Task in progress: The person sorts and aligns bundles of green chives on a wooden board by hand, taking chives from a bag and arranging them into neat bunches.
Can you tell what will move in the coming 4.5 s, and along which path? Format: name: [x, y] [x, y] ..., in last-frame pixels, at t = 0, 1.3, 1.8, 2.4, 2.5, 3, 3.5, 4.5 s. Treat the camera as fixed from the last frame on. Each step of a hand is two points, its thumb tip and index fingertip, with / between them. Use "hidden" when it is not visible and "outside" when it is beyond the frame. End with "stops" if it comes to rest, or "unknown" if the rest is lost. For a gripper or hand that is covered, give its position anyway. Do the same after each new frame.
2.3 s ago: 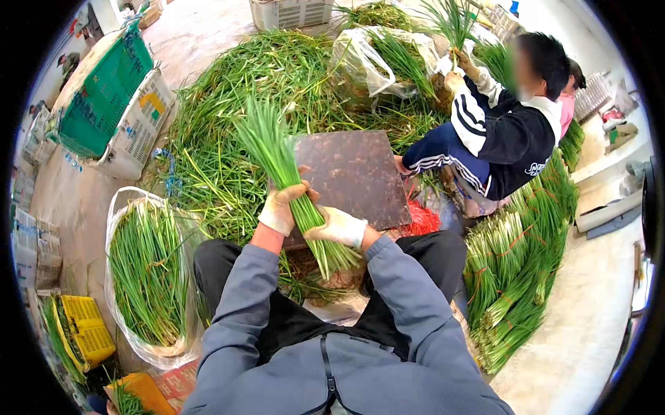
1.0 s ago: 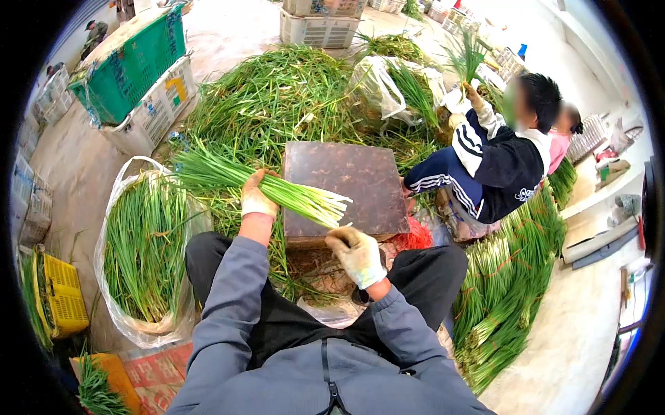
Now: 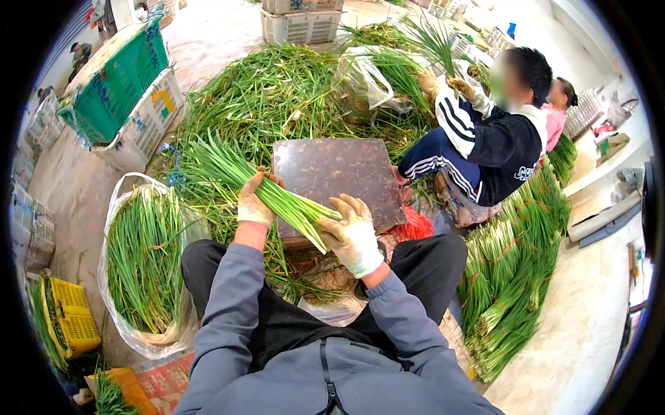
bunch of trimmed green chives: [266, 191] [273, 197] [296, 156] [326, 191] [317, 192] [323, 199] stops
bundle of red plastic strings: [414, 224] [414, 224] [414, 224] [414, 224] [414, 224] [419, 223] [405, 239] [383, 248]
left hand: [260, 173]/[261, 169] [263, 174]/[265, 169] [311, 187]/[307, 184] [332, 232]/[333, 234] stops
right hand: [327, 233]/[324, 221] [343, 231]/[358, 201] [324, 239]/[338, 217] [333, 272]/[330, 250] [375, 260]/[369, 241] [428, 239]/[439, 223] [411, 244]/[415, 236] [411, 275]/[413, 275]

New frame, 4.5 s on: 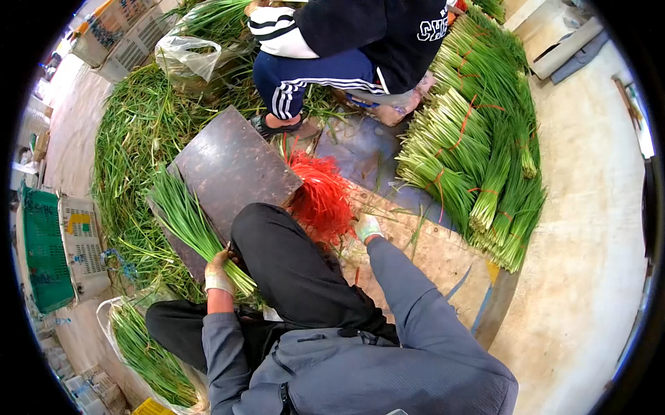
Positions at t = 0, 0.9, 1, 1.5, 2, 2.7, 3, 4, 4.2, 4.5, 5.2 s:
bunch of trimmed green chives: [197, 230] [182, 231] [177, 240] [161, 256] [162, 261] [212, 184] [193, 185] [201, 194] stops
bunch of long green chives: hidden hidden hidden hidden hidden hidden hidden [153, 391] [152, 409] [153, 392] [110, 379]
single red plastic tie string: hidden [385, 158] [308, 151] [234, 196] stops
left hand: [223, 249]/[227, 251] [191, 267]/[195, 259] [183, 274]/[186, 264] [163, 283]/[168, 279] [160, 280]/[163, 277] [211, 220]/[195, 220] [203, 238]/[172, 241] [170, 401]/[167, 398] [163, 412]/[161, 407] [177, 394]/[170, 392] [136, 404]/[124, 380]
right hand: [351, 221]/[356, 218] [375, 171]/[371, 172] [291, 166]/[285, 164] [207, 241]/[210, 237] [193, 275]/[201, 269] [267, 303]/[260, 288] [262, 296]/[260, 289] [164, 353]/[162, 347] [152, 398]/[153, 393] [170, 404]/[169, 389] [140, 396]/[138, 384]

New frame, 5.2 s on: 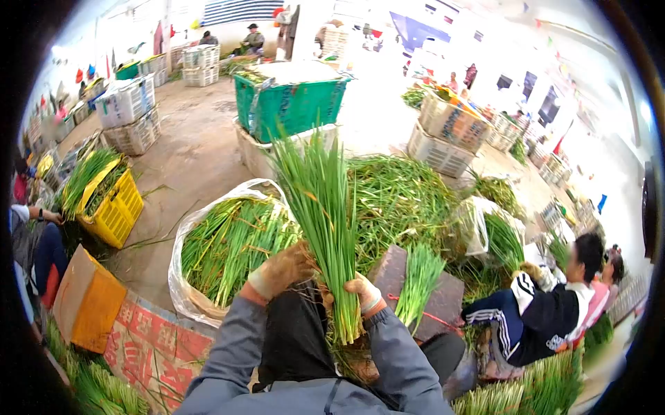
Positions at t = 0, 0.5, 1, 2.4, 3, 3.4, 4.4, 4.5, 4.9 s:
bunch of long green chives: [327, 233] [365, 290] [335, 249] [358, 282] [312, 256] [297, 241] [295, 248] [300, 251] [287, 249]
left hand: [288, 256]/[306, 244] [364, 265]/[379, 264] [313, 207]/[320, 213] [370, 290]/[374, 271] [306, 231]/[307, 233] [278, 214]/[278, 213] [250, 224]/[259, 226] [253, 224]/[262, 226] [244, 222]/[251, 224]
right hand: [351, 284]/[326, 271] [381, 338]/[359, 323] [381, 338]/[376, 346] [359, 321]/[356, 297] [359, 331]/[358, 325] [355, 320]/[364, 302] [374, 268]/[375, 266] [367, 266]/[368, 261] [372, 277]/[376, 267]

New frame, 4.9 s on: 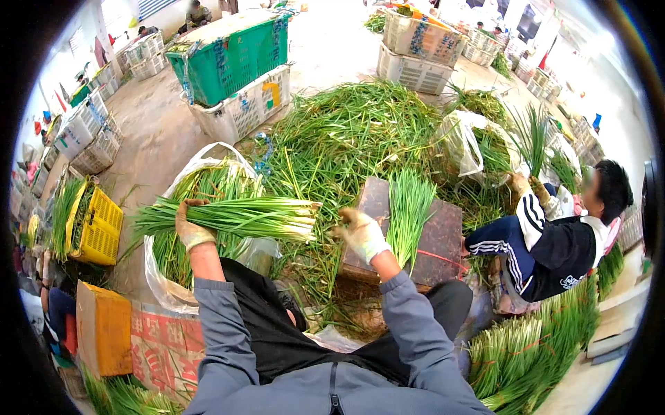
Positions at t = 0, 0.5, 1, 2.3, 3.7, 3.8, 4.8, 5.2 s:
bunch of long green chives: [234, 216] [231, 230] [224, 216] [216, 218] [250, 208] [249, 209] [237, 220] [223, 224]
left hand: [181, 202]/[188, 202] [194, 198]/[197, 200] [180, 207]/[189, 206] [197, 203]/[202, 204] [196, 213]/[210, 201] [196, 213]/[209, 202] [194, 203]/[205, 202] [175, 212]/[186, 210]
right hand: [335, 226]/[339, 213] [312, 248]/[312, 249] [341, 276]/[339, 273] [280, 217]/[276, 209] [300, 216]/[299, 213] [319, 212]/[316, 211] [317, 213]/[315, 216] [372, 210]/[367, 216]

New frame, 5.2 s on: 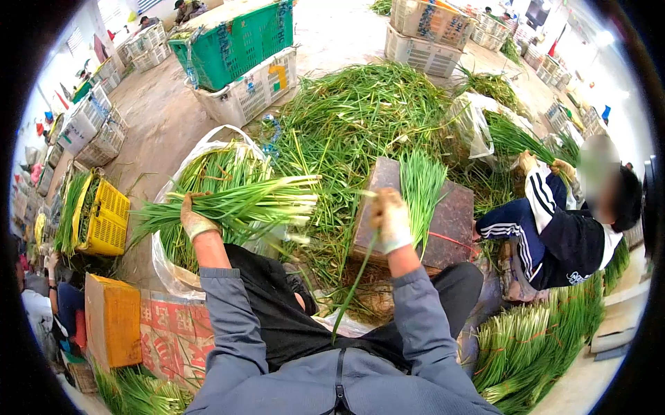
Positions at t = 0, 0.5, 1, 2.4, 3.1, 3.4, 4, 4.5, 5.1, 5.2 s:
bunch of long green chives: [231, 206] [228, 191] [231, 193] [233, 194] [225, 195] [233, 192] [234, 198] [234, 213] [327, 198] [351, 197]
left hand: [182, 196]/[193, 194] [179, 200]/[187, 191] [181, 198]/[191, 190] [185, 202]/[197, 190] [179, 208]/[187, 195] [184, 201]/[195, 189] [185, 199]/[197, 188] [192, 193]/[199, 191] [336, 164]/[346, 159] [360, 165]/[368, 164]
right hand: [385, 189]/[380, 195] [335, 244]/[335, 231] [361, 188]/[354, 192] [368, 184]/[368, 179] [455, 164]/[444, 159] [305, 179]/[309, 171] [280, 234]/[283, 221] [287, 263]/[294, 251] [349, 257]/[344, 222] [362, 262]/[353, 231]

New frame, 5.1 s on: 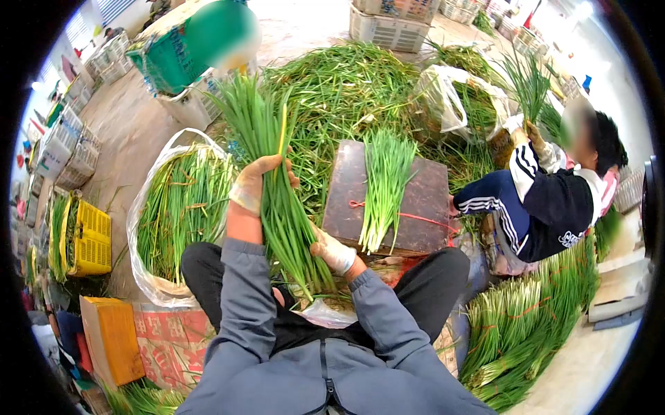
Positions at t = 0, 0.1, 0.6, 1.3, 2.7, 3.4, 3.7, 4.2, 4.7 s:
bunch of long green chives: [275, 192] [301, 188] [363, 203] [357, 208] [338, 211] [333, 214] [332, 215] [327, 218] [324, 218]
left hand: [276, 157]/[289, 149] [304, 153]/[316, 151] [323, 172]/[320, 185] [310, 233]/[317, 242] [341, 252]/[350, 249] [343, 258]/[351, 255] [346, 263]/[351, 257] [343, 263]/[345, 253] [342, 259]/[345, 251]
right hand: [306, 251]/[301, 214] [321, 254]/[313, 221] [354, 224]/[348, 224] [359, 224]/[350, 228] [356, 252]/[363, 245] [360, 252]/[365, 247] [355, 252]/[360, 246] [353, 250]/[358, 245] [357, 246]/[358, 244]

